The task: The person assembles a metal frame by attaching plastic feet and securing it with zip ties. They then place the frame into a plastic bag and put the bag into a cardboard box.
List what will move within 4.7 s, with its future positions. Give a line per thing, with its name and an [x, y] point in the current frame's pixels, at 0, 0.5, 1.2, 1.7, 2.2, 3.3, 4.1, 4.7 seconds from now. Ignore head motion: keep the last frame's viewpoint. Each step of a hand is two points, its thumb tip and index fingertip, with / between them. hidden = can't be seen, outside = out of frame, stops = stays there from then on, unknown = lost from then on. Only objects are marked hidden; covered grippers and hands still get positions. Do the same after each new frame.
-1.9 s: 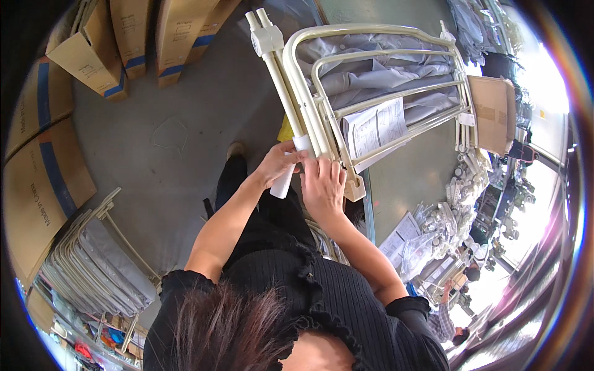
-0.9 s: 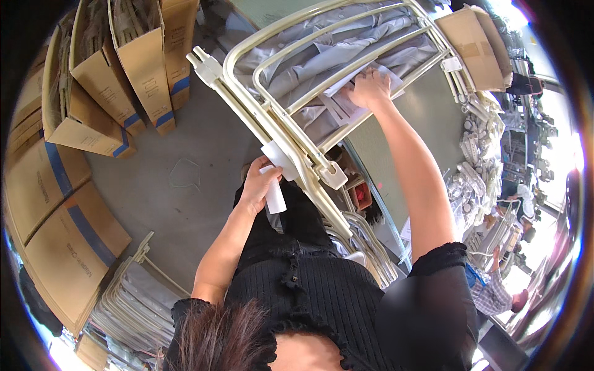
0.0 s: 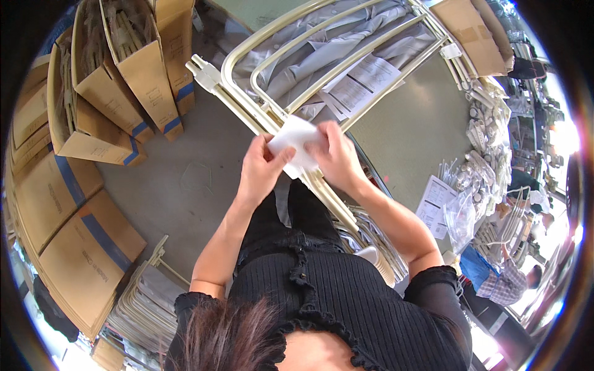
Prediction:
folded cream metal frame with grey fabric: [339, 60] [346, 64] [356, 62] [371, 59] [396, 61] [380, 53] [342, 59] [342, 59]
white foam wrap: [296, 142] [290, 133] [291, 137] [301, 137] [335, 141] [335, 151] [298, 133] [298, 133]
white zip tie: hidden hidden hidden hidden hidden [453, 201] [408, 122] [364, 90]
left hand: [293, 150]/[279, 146] [291, 123]/[276, 120] [295, 124]/[295, 119] [320, 140]/[319, 120] [344, 149]/[336, 130] [403, 190]/[398, 190] [241, 164]/[247, 166] [261, 136]/[269, 137]
right hand: [308, 147]/[317, 131] [303, 125]/[310, 141] [322, 165]/[330, 147] outside [458, 162]/[463, 161] [491, 202]/[490, 202] [415, 127]/[416, 128] [341, 125]/[337, 120]

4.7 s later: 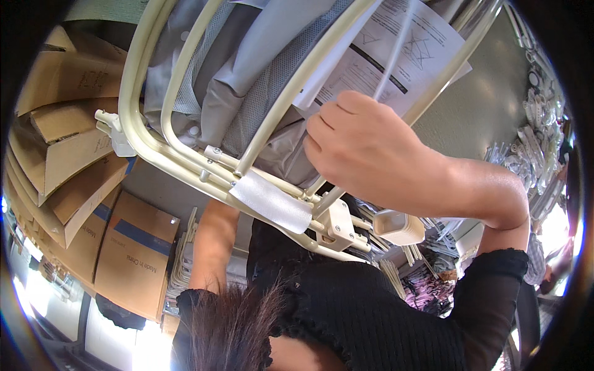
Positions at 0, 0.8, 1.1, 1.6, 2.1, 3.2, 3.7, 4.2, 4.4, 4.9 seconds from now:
white zip tie: [388, 74] [348, 91] [395, 96] [369, 96] [344, 97] [281, 193] [285, 205] stops
left hand: [241, 139]/[254, 131] [255, 135]/[267, 128] [259, 133]/[271, 126] [282, 140]/[290, 130] [287, 168]/[294, 162] [281, 201]/[283, 194] [280, 209]/[285, 203] stops
right hand: [345, 157]/[336, 149] [320, 156]/[319, 149] [305, 165]/[298, 155] [304, 146]/[298, 140] [321, 128]/[321, 120] [287, 195]/[285, 187] [284, 215]/[283, 208] [288, 211]/[284, 205] [287, 213]/[283, 209] [291, 206]/[287, 199]

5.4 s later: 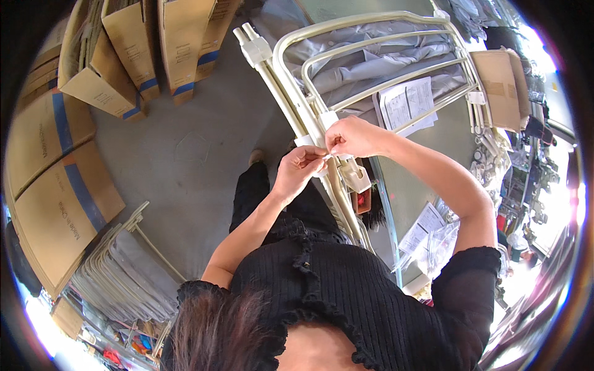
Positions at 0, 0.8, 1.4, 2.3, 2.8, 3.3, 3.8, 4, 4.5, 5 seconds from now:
white foam wrap: [305, 143] [305, 143] [311, 153] [324, 174] stops
white foam wrap: [329, 121] [329, 121] [334, 133] [337, 141] [336, 143] [338, 149] [334, 150] [327, 149] [325, 148] [321, 146]
white zip tie: [328, 154] [325, 156] [323, 153] [323, 152] [323, 158] [328, 163] [331, 170] [330, 177] [323, 174] [319, 177]
left hand: [323, 159]/[326, 153] [323, 160]/[322, 157] [311, 152]/[316, 152] [334, 125]/[320, 117] [324, 136]/[314, 138] [325, 148]/[318, 148] [326, 168]/[311, 164] [327, 180]/[325, 183] [322, 169]/[326, 173] [323, 162]/[324, 162]
right hand: [334, 154]/[333, 149] [328, 148]/[330, 143] [338, 133]/[346, 136] [338, 156]/[340, 126] [326, 177]/[342, 143] [340, 150]/[342, 145] [332, 163]/[344, 138] [328, 168]/[336, 138] [322, 165]/[334, 129] [321, 162]/[333, 123]

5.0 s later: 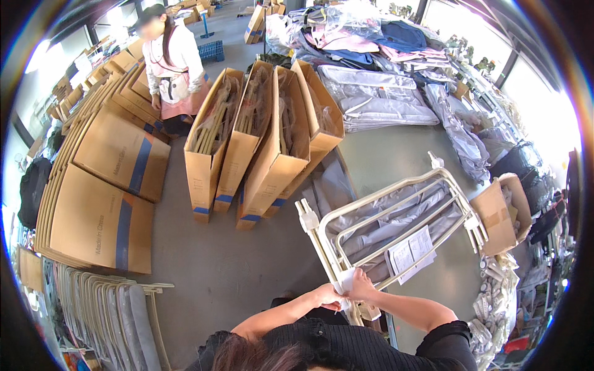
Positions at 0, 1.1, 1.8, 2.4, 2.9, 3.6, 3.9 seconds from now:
folded cream metal frame with grey fabric: [394, 234] [393, 236] [394, 237] [413, 241] [418, 236] [418, 236] [409, 219]
printed instruction sheet: [411, 253] [411, 253] [411, 253] [411, 253] [411, 253] [411, 255] [394, 239]
white foam wrap: [346, 281] [347, 278] [358, 271] stops
white zip tie: [341, 299] [343, 291] [343, 285] stops
left hand: [345, 296]/[346, 297] [340, 295]/[338, 301] [328, 263]/[339, 268] [301, 234]/[305, 244] [293, 240]/[289, 245] [393, 243]/[389, 238] [363, 235]/[359, 230]
right hand: [343, 298]/[358, 271] [347, 296]/[357, 273] [347, 327]/[350, 328] [423, 357]/[428, 363] [429, 368]/[437, 370] [437, 334]/[444, 326] [429, 359]/[436, 353]

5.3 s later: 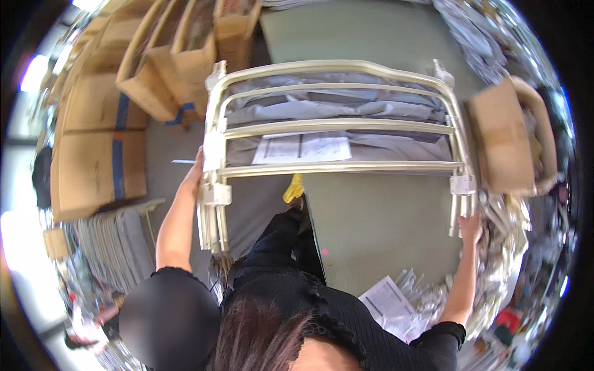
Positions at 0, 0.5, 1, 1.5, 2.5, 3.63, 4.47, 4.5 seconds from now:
folded cream metal frame with grey fabric: [334, 125] [361, 127] [367, 149] [374, 147] stops
open cardboard box of foam pieces: [510, 137] [510, 137] [510, 137] [510, 137] [510, 137] [524, 131] [501, 132] [501, 132]
left hand: [196, 147]/[217, 155] [217, 66]/[222, 78] [261, 26]/[258, 35] [361, 139]/[366, 125] [372, 234]/[381, 203] [418, 193]/[415, 184] [475, 109]/[478, 101] [476, 107]/[479, 99]
right hand: [460, 217]/[473, 211] [406, 267]/[418, 270] [327, 285]/[336, 290] [382, 296]/[393, 311] [348, 252]/[354, 241] [500, 137]/[502, 134] [492, 155]/[496, 154] [492, 155]/[496, 154]

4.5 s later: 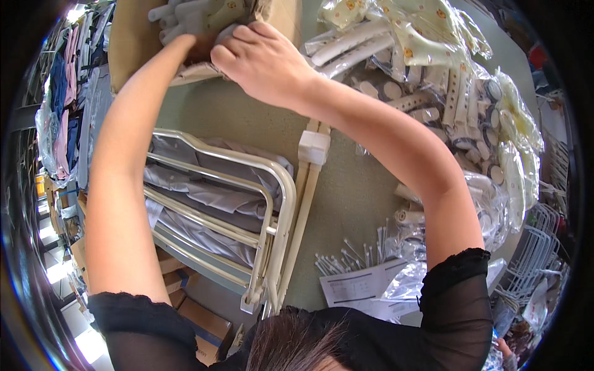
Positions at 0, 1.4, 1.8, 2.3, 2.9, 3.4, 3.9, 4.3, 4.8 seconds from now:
folded cream metal frame with grey fabric: [215, 210] [215, 210] [224, 213] [206, 210] [200, 210] stops
white foam wrap: hidden [288, 289] [306, 246] [285, 243] [278, 252] [284, 284] stops
white foam wrap: hidden [285, 270] [321, 225] [311, 246] [314, 242] [290, 276] [256, 279] [263, 257] [265, 260]
left hand: [217, 32]/[212, 20] [292, 285]/[287, 269] [302, 230]/[316, 214] [291, 249]/[292, 231] [291, 245]/[295, 226] [290, 287]/[298, 257] [251, 283]/[245, 268] [257, 255]/[246, 247] [263, 258]/[251, 248]
right hand: [233, 64]/[230, 56] [282, 291]/[305, 273] [307, 258]/[322, 254] [289, 256]/[296, 252] [283, 265]/[287, 251] [290, 299]/[304, 273] [261, 283]/[276, 277] [269, 263]/[283, 257] [349, 251]/[352, 248]

